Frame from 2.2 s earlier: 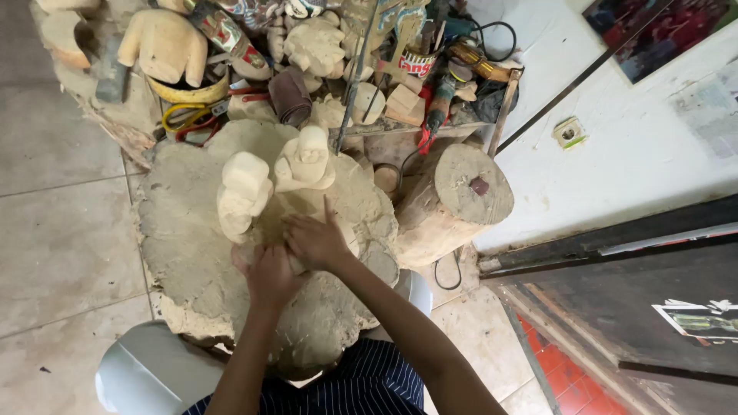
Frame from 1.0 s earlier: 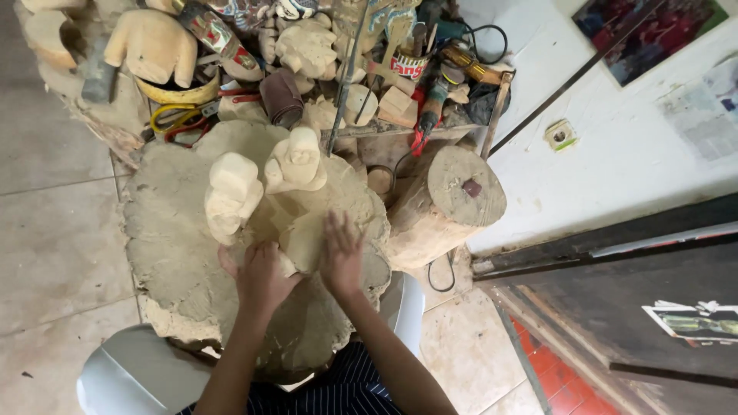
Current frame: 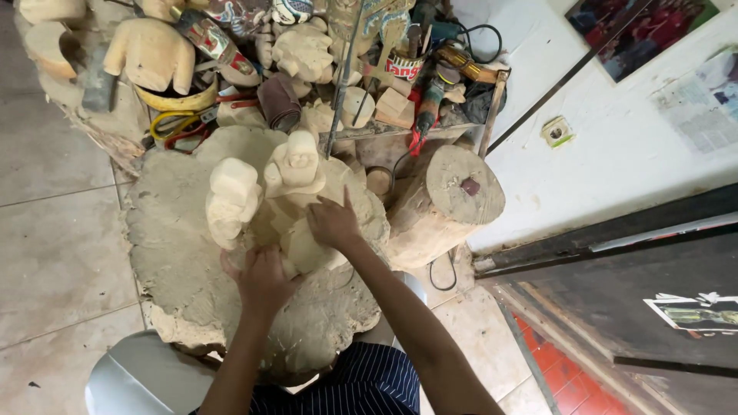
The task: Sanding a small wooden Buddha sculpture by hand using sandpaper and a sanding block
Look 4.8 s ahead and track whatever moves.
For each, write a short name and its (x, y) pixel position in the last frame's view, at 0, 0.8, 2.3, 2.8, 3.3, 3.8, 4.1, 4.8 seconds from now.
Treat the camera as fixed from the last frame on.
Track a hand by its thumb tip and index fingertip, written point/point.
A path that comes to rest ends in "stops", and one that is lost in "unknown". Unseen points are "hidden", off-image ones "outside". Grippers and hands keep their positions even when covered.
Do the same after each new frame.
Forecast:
right hand: (306, 212)/(308, 207) (298, 252)/(291, 233) (316, 220)/(312, 210) (279, 238)/(282, 232) (314, 208)/(314, 205) (293, 242)/(281, 227) (285, 239)/(281, 232) (282, 252)/(274, 244)

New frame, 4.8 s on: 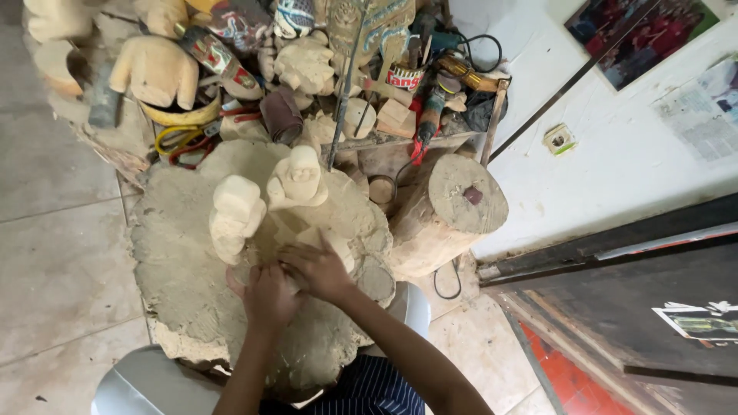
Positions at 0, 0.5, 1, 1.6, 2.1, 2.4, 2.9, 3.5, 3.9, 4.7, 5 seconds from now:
piece of dark sandpaper: hidden hidden (337, 246) (333, 249) hidden hidden hidden (337, 258) (329, 249) (349, 220) (355, 211)
left hand: (303, 275)/(280, 275) (310, 289)/(279, 261) (307, 289)/(278, 263) (309, 288)/(278, 260) (311, 295)/(282, 262) (305, 290)/(280, 263) (299, 282)/(279, 258) (311, 290)/(280, 259) (309, 289)/(279, 260) (317, 288)/(279, 265) (311, 286)/(279, 261)
right hand: (284, 266)/(276, 258) (312, 248)/(310, 239) (339, 260)/(335, 239) (320, 266)/(317, 246) (333, 254)/(326, 237) (318, 250)/(311, 239) (312, 275)/(303, 258) (333, 272)/(328, 251) (322, 265)/(311, 254) (288, 268)/(285, 260) (352, 206)/(354, 207)

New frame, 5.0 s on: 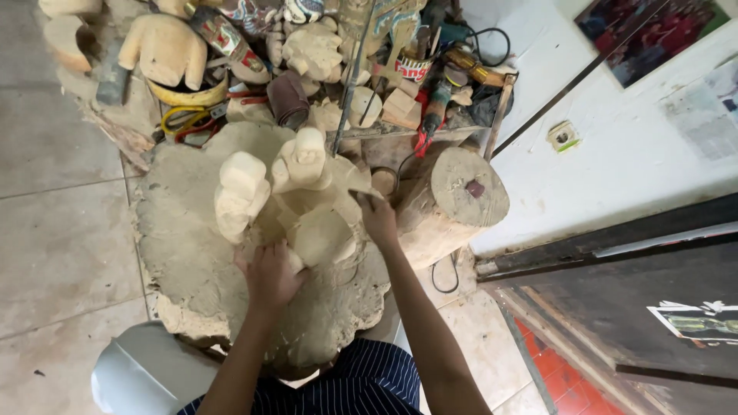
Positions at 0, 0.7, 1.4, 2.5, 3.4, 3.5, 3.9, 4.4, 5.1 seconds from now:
piece of dark sandpaper: (359, 197) (353, 227) hidden hidden (302, 252) hidden hidden hidden (347, 253)
left hand: (313, 269)/(282, 243) (312, 275)/(293, 251) (327, 263)/(297, 239) (311, 256)/(297, 242) (298, 255)/(297, 246) (298, 254)/(298, 245) (331, 264)/(299, 238) (321, 263)/(299, 239) (304, 236)/(301, 228)
right hand: (355, 192)/(358, 193) (363, 223)/(351, 217) (329, 230)/(323, 209) (303, 230)/(298, 215) (301, 245)/(296, 230) (300, 251)/(295, 234) (336, 225)/(330, 203) (325, 222)/(320, 200) (354, 236)/(344, 231)

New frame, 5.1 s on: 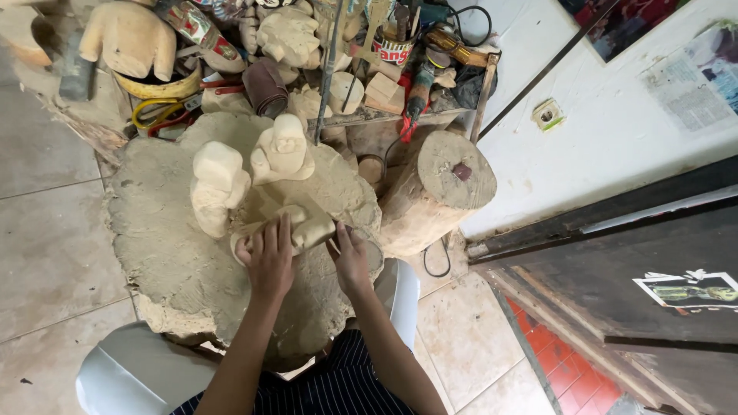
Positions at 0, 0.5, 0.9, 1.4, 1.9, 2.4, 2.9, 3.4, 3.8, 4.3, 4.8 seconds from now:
piece of dark sandpaper: (334, 241) (333, 219) hidden hidden hidden hidden hidden hidden hidden hidden hidden
left hand: (288, 226)/(285, 217) (307, 264)/(288, 216) (299, 259)/(284, 211) (305, 265)/(283, 218) (309, 268)/(284, 217) (307, 267)/(282, 217) (312, 260)/(282, 216) (311, 263)/(282, 217) (312, 263)/(283, 216) (307, 258)/(281, 214) (306, 258)/(281, 212)
right hand: (340, 223)/(331, 219) (333, 215)/(324, 220) (319, 240)/(311, 221) (298, 219)/(298, 204) (299, 212)/(296, 194) (313, 243)/(305, 225) (300, 223)/(297, 210) (289, 205)/(288, 191) (299, 218)/(294, 203) (307, 233)/(301, 217) (308, 235)/(303, 222)

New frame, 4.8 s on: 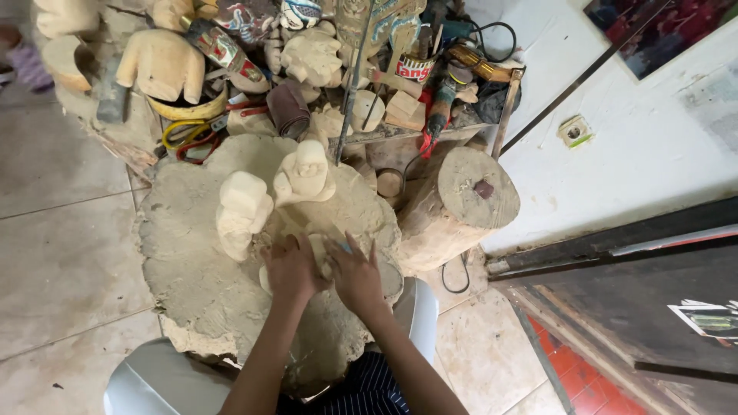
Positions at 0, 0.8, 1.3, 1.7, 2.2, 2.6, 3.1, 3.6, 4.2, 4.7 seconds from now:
small wooden Buddha sculpture: (316, 256) (318, 253) (317, 255) (318, 259) (321, 256) (325, 243) (317, 240) (316, 242) (326, 247) (331, 262)
piece of dark sandpaper: hidden hidden hidden hidden hidden (368, 250) (358, 249) (365, 254) (357, 231) hidden
left hand: (324, 280)/(301, 232) (322, 281)/(302, 235) (324, 281)/(303, 235) (318, 284)/(303, 236) (318, 279)/(304, 239) (305, 238)/(307, 229) (319, 268)/(303, 231) (317, 265)/(285, 237) (321, 278)/(310, 253) (336, 293)/(310, 259)
right hand: (327, 259)/(323, 245) (330, 269)/(327, 249) (321, 237)/(317, 223) (321, 247)/(319, 226) (335, 275)/(332, 255) (382, 250)/(369, 240) (367, 241)/(355, 233) (371, 248)/(363, 240) (353, 227)/(350, 211) (356, 264)/(350, 242)

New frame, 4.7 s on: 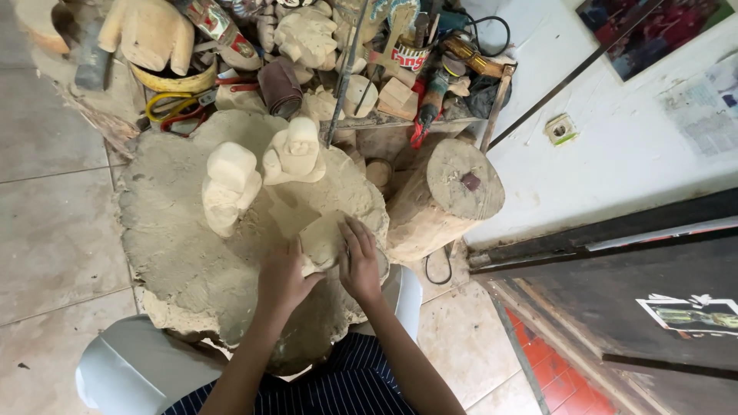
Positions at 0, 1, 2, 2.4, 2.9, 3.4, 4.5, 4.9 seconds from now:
small wooden Buddha sculpture: (319, 243) (300, 229) (295, 234) (300, 231) (299, 234) (308, 225) (300, 233) (304, 218)
left hand: (324, 275)/(298, 240) (303, 264)/(277, 236) (305, 260)/(277, 236) (305, 257)/(280, 239) (309, 257)/(278, 238) (306, 256)/(278, 238) (308, 259)/(277, 242) (319, 251)/(280, 239)
right hand: (345, 245)/(340, 222) (305, 215)/(316, 186) (293, 221)/(288, 203) (285, 232)/(282, 216) (301, 214)/(298, 200) (324, 207)/(320, 186) (304, 216)/(299, 200) (294, 240)/(281, 224)

